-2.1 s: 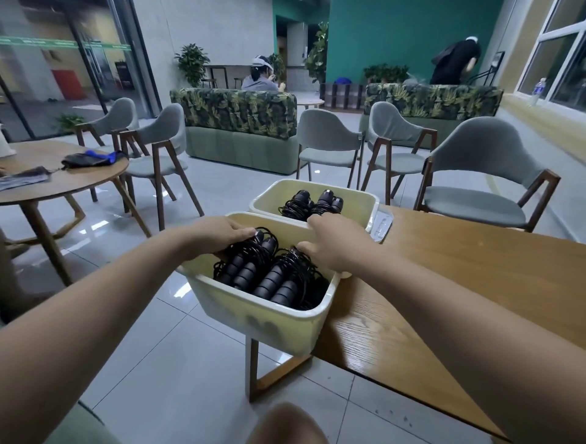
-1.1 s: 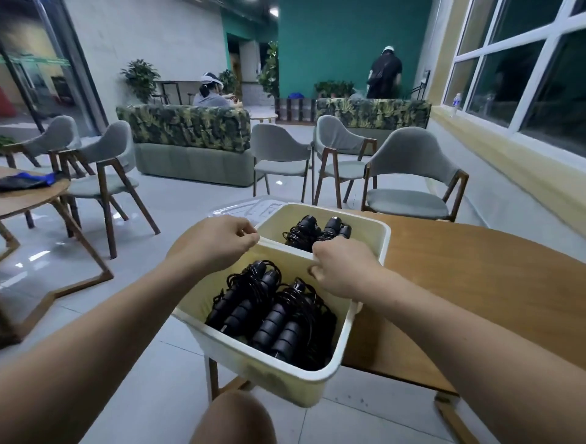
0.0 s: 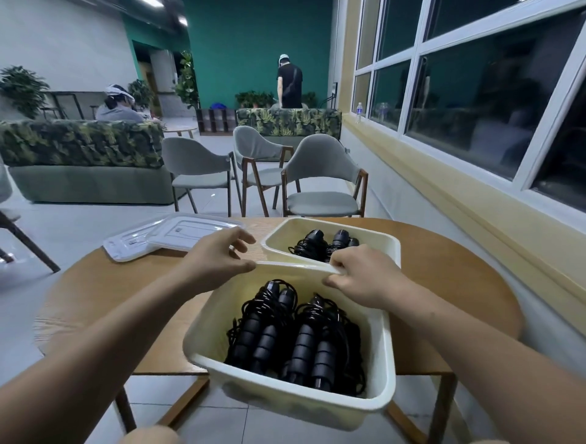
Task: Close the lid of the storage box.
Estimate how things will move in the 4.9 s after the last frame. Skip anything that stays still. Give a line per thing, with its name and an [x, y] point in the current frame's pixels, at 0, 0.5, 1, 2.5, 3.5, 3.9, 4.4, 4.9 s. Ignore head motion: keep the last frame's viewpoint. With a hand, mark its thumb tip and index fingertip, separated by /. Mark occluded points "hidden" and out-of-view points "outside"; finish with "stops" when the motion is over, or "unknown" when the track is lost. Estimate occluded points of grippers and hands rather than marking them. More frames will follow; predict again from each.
cream ribbed storage box with jump ropes: [293, 341] [303, 290] [306, 285] [293, 262] stops
cream labeled storage box with jump ropes: [331, 247] [392, 255] [392, 254] [385, 257] stops
white plastic lid: [194, 234] [194, 234] [194, 234] [200, 229] [293, 184] [346, 193] [391, 172] [390, 220]
left hand: [256, 263]/[254, 242] [267, 258]/[264, 245] [259, 269]/[291, 256] [226, 253]/[224, 252] [274, 219]/[281, 219] [318, 233]/[315, 216] [306, 243]/[299, 237] [304, 243]/[296, 237]
right hand: [322, 278]/[342, 277] [350, 255]/[359, 259] [354, 247]/[349, 251] [323, 236]/[345, 217] [335, 199]/[327, 208] [380, 200]/[372, 197] [433, 185]/[432, 175] [383, 248]/[397, 246]

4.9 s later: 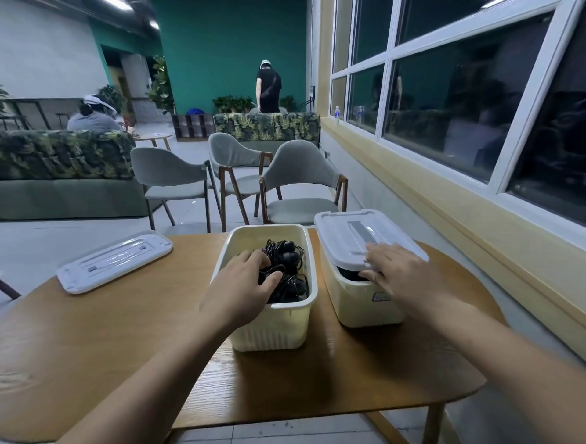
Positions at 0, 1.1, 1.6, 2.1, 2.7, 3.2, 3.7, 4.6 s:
white plastic lid: [115, 261] [115, 261] [115, 261] [105, 255] [159, 206] [198, 170] [258, 227] [262, 262]
left hand: [278, 269]/[270, 261] [234, 249]/[236, 251] [133, 276]/[127, 258] [117, 280]/[120, 281] [158, 230]/[159, 234] [212, 159]/[200, 168] [231, 203]/[238, 216] [252, 260]/[257, 243]
right hand: [363, 270]/[378, 266] [329, 253]/[332, 241] [326, 253]/[330, 238] stops

